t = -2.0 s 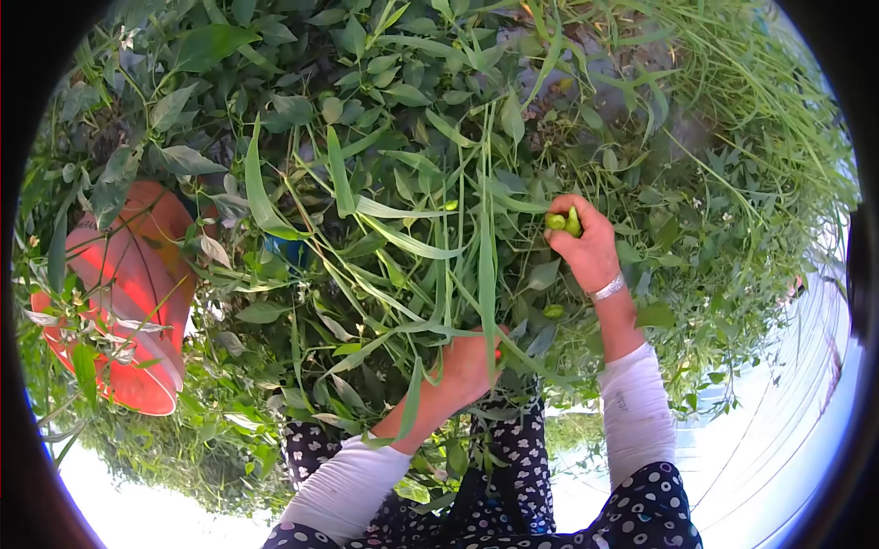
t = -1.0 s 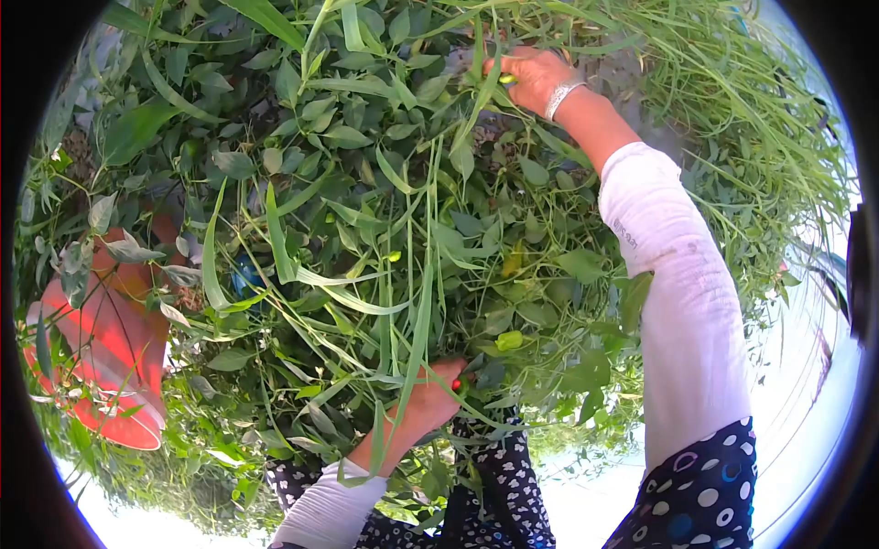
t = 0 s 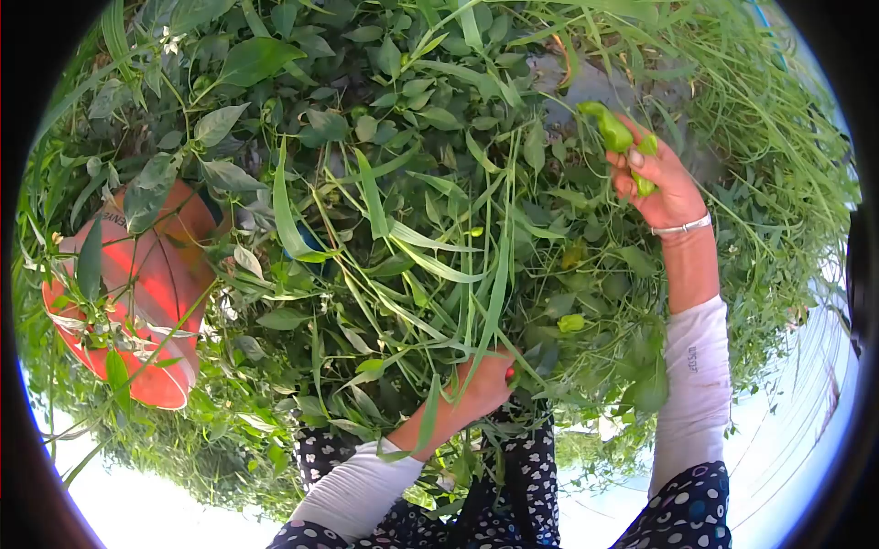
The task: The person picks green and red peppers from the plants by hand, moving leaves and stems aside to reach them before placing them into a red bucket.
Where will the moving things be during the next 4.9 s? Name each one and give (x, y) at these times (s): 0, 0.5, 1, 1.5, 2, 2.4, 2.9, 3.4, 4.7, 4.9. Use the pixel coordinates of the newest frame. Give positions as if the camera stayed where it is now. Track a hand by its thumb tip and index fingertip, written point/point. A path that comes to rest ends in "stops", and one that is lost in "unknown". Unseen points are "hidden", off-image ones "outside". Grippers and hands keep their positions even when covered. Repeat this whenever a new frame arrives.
handful of green peppers: (625, 144) (612, 304) (529, 273) (595, 274) (467, 351) (416, 424) (135, 420) hidden hidden hidden
red pepper: (510, 372) (506, 377) (500, 373) (493, 368) (447, 374) (396, 378) (148, 451) hidden hidden hidden
left hand: (512, 377)/(510, 367) (512, 379)/(506, 371) (517, 387)/(529, 367) (532, 373)/(541, 356) (444, 318)/(491, 274) (424, 409)/(449, 353) (116, 460)/(126, 410) (288, 372)/(239, 330) (295, 270)/(269, 243) (320, 289)/(294, 250)
right hand: (631, 157)/(606, 124) (599, 334)/(605, 299) (545, 279)/(528, 261) (593, 287)/(586, 266) (474, 357)/(469, 320) (406, 433)/(402, 352) (357, 421)/(352, 359) (334, 344)/(329, 330) (371, 253)/(358, 238) (371, 288)/(360, 268)

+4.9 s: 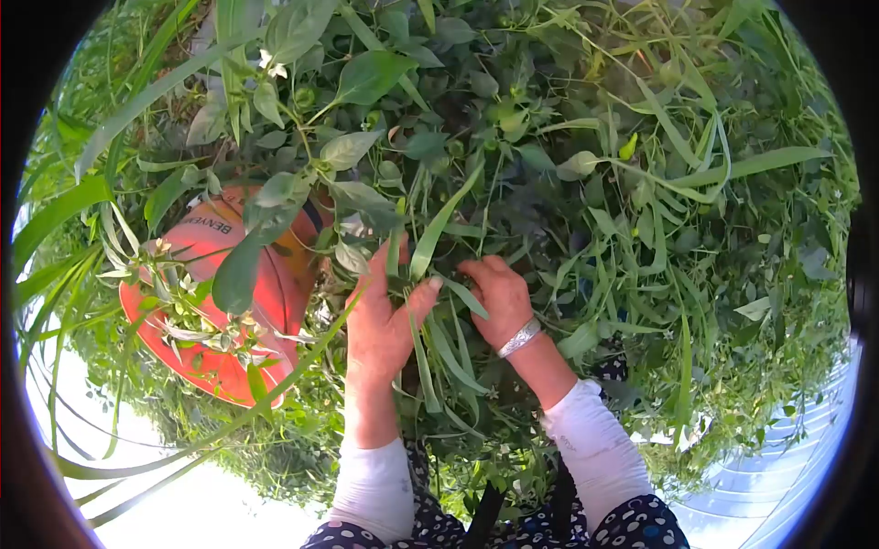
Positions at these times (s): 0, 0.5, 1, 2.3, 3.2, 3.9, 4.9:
handful of small green peppers: hidden hidden hidden (426, 228) (427, 154) hidden (386, 171)
left hand: (430, 286)/(402, 246) (420, 300)/(392, 256) (396, 297)/(353, 261) (458, 339)/(431, 297) (473, 345)/(444, 304) (471, 348)/(449, 306) (474, 358)/(467, 314)
right hand: (478, 287)/(466, 266) (332, 111)/(350, 53) (433, 234)/(404, 215) (418, 227)/(394, 173) (425, 162)/(415, 151) (360, 106)/(357, 81) (383, 164)/(377, 150)

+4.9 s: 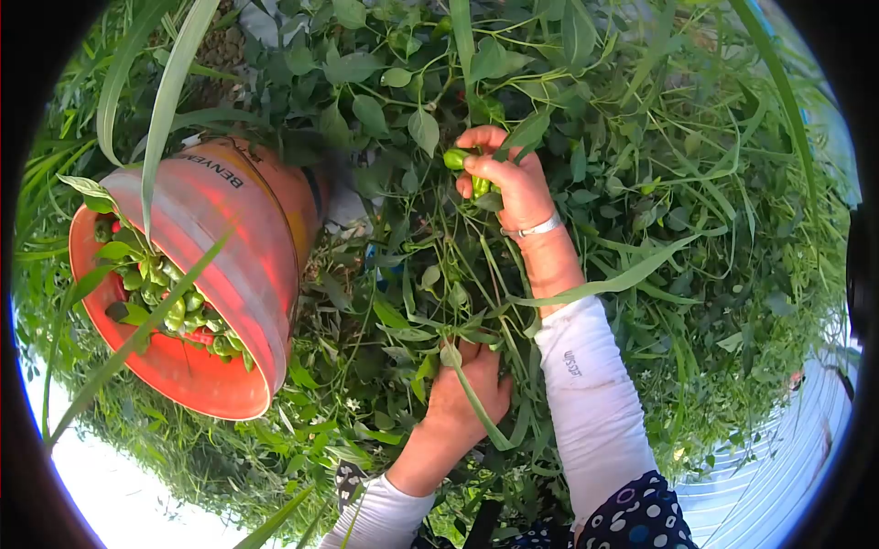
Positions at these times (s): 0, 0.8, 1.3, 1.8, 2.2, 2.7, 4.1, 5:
leafy pepper plant branch: hidden hidden (552, 132) (484, 210) (485, 234) (476, 229) (476, 220) (477, 222)
left hand: (501, 377)/(504, 332) (495, 369)/(486, 349) (495, 346)/(482, 317) (436, 288)/(457, 270) (443, 282)/(459, 276) (439, 276)/(448, 276) (472, 281)/(473, 276) (453, 285)/(457, 280)
right hand: (471, 162)/(464, 145) (553, 84)/(599, 56) (591, 149)/(592, 151) (444, 322)/(449, 291) (458, 368)/(469, 313) (552, 302)/(552, 274) (519, 257)/(514, 231) (563, 280)/(547, 255)

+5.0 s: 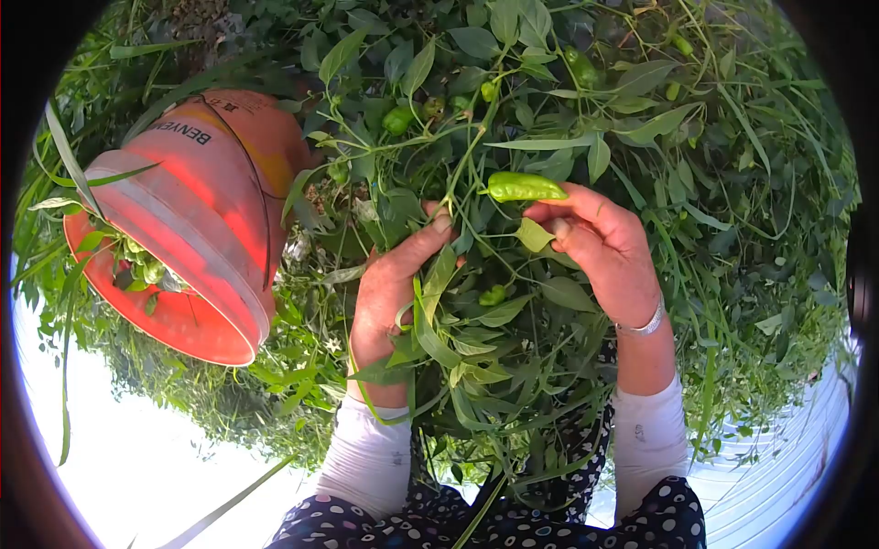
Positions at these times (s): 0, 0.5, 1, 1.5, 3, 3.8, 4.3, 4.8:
leafy pepper plant branch: (474, 144) (461, 145) (454, 149) (449, 154) (430, 177) (426, 194) (431, 195) (458, 187)
slender green peppers: hidden hidden hidden hidden (528, 200) (590, 224) (662, 145) (600, 216)
left hand: (436, 221)/(445, 213) (423, 222)/(423, 214) (415, 227)/(424, 215) (412, 229)/(421, 222) (419, 258)/(439, 240) (422, 291)/(430, 259) (425, 285)/(431, 259) (436, 263)/(440, 248)
right hand: (572, 221)/(552, 187) (564, 113)/(555, 86) (562, 189)/(532, 148) (610, 85)/(610, 69) (512, 205)/(495, 179) (580, 195)/(571, 167) (652, 105)/(646, 83) (566, 198)/(523, 175)

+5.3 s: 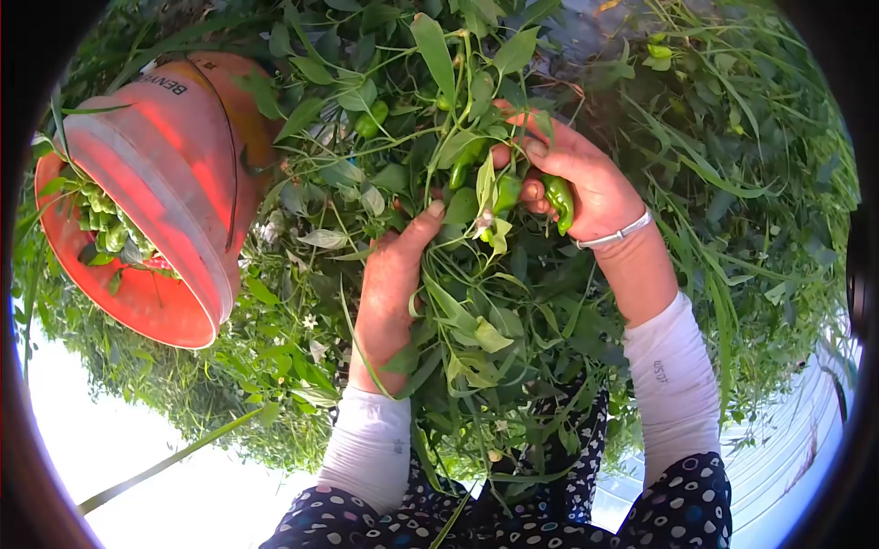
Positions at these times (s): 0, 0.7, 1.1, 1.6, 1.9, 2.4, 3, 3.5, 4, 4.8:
leafy pepper plant branch: (442, 144) (449, 123) (442, 121) (441, 127) (439, 124) (494, 120) hidden hidden hidden hidden
slender green peppers: (559, 200) (611, 194) (594, 170) (574, 146) (583, 144) hidden hidden hidden hidden hidden
pepper plant branch with large peppers: hidden hidden hidden hidden hidden outside (384, 93) (414, 157) (456, 186) (469, 179)
left hand: (439, 209)/(448, 194) (437, 207)/(437, 190) (415, 198)/(432, 194) (417, 204)/(429, 198) (422, 207)/(436, 202) (477, 245)/(475, 230) (481, 273)/(479, 246) (177, 162)/(166, 120) (408, 158)/(352, 172) (529, 266)/(503, 244)
right hand: (531, 148)/(498, 117) (601, 136)/(588, 117) (537, 97)/(549, 89) (549, 111)/(540, 108) (569, 115)/(565, 119) outside (432, 112)/(426, 118) (449, 162)/(434, 130) (476, 143)/(446, 118) (626, 154)/(619, 133)

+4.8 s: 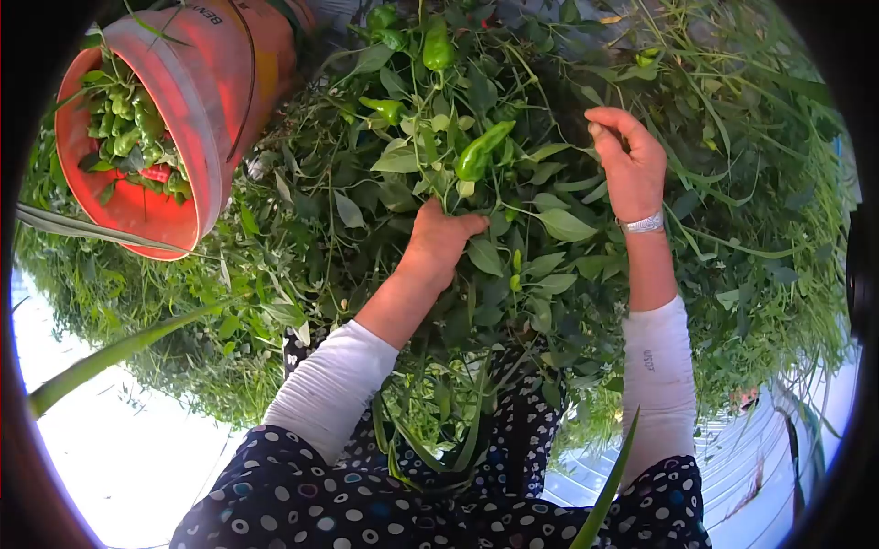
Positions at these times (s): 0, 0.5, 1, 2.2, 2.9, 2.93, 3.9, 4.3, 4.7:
pepper plant branch with large peppers: (446, 137) (440, 137) (438, 139) (439, 137) (430, 133) (427, 134) (436, 113) (446, 114) (440, 110)
handful of large green peppers: (481, 151) (502, 194) (485, 220) (563, 151) (523, 134) (521, 137) (528, 160) (549, 223) (513, 188)
left hand: (486, 220)/(467, 200) (491, 214)/(485, 190) (471, 189)/(483, 185) (469, 183)/(477, 175) (457, 193)/(464, 169) (458, 193)/(469, 169) (475, 200)/(486, 162) (472, 204)/(490, 167) (477, 196)/(489, 165)
right hand: (587, 135)/(584, 116) (506, 203)/(514, 183) (488, 228)/(496, 206) (570, 133)/(556, 116) (506, 149)/(501, 128) (503, 150)/(496, 128) (488, 179)/(480, 138) (505, 232)/(494, 194) (471, 200)/(464, 149)

